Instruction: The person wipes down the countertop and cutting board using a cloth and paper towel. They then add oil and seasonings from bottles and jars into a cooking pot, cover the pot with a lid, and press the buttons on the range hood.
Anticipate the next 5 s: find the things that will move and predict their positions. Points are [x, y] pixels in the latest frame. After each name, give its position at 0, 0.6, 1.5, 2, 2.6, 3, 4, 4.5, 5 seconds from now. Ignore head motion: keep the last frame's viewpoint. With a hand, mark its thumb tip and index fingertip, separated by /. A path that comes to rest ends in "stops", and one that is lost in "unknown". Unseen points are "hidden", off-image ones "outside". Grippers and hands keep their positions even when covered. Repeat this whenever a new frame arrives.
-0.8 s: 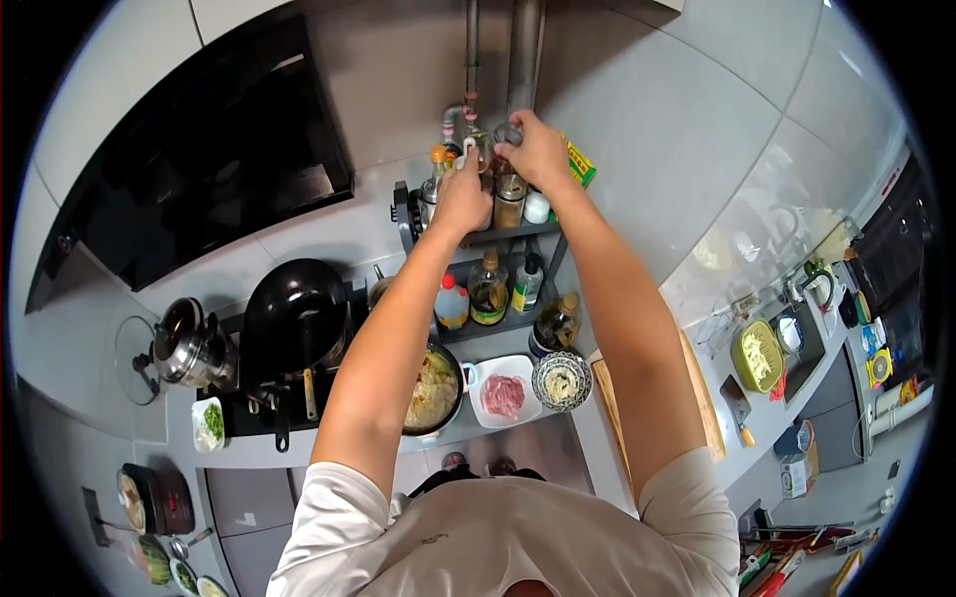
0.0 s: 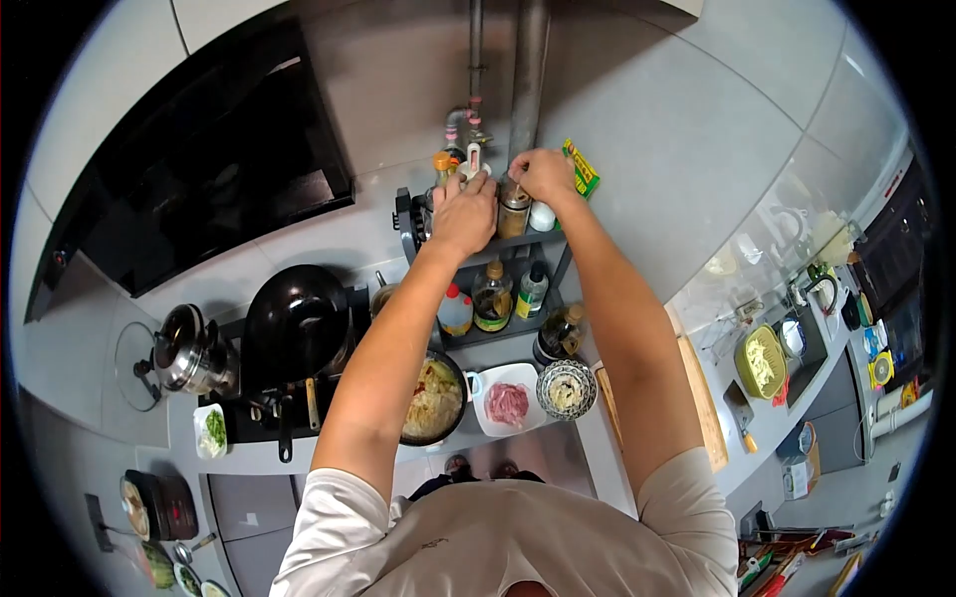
black cooking pot with white handles: [429, 398] [429, 398] [413, 417] [376, 501] [231, 523] [173, 478] [172, 433] [161, 438] [161, 438]
left hand: [491, 205]/[492, 183] [408, 352]/[410, 333] [358, 433]/[363, 433] [336, 530]/[341, 528] [223, 558]/[224, 553] [171, 516]/[171, 510] [170, 465]/[170, 464] [158, 472]/[152, 469] [139, 526]/[134, 524]
right hand: [514, 172]/[515, 172] [446, 325]/[446, 320] [470, 395]/[470, 384] [422, 467]/[417, 454] [246, 484]/[243, 473] [181, 432]/[180, 425] [174, 396]/[174, 391] [138, 424]/[134, 418] [127, 511]/[120, 499]

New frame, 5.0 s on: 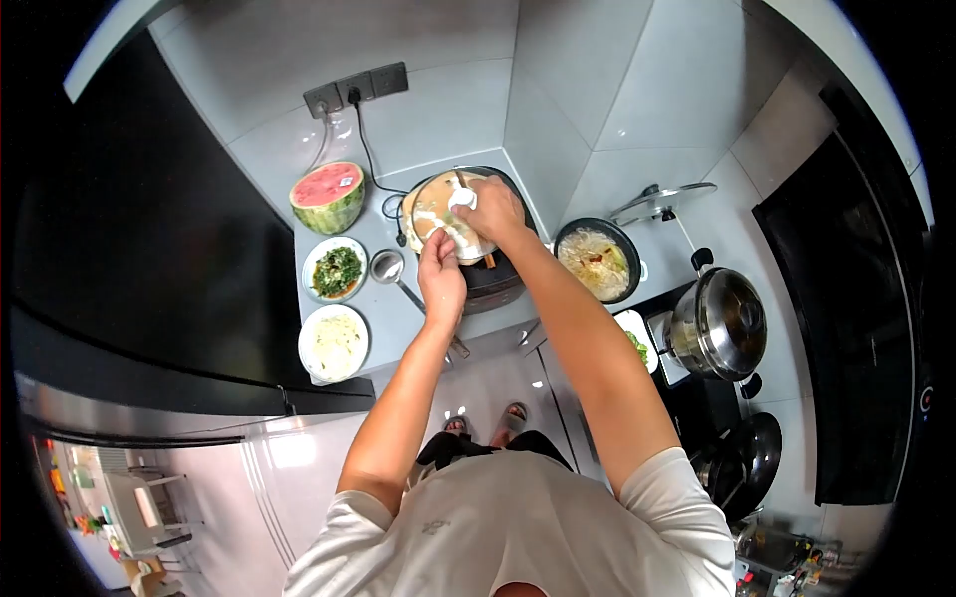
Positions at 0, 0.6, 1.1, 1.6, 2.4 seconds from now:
glass lid with white knob: [456, 210] [559, 206] [602, 255] [608, 255] [651, 319]
left hand: [449, 253]/[441, 230] [509, 245]/[511, 216] [564, 286]/[568, 261] [562, 284]/[565, 261] [772, 451]/[792, 439]
right hand: [458, 210]/[471, 187] [560, 201]/[576, 189] [599, 254]/[614, 249] [597, 253]/[613, 246] [827, 496]/[844, 497]

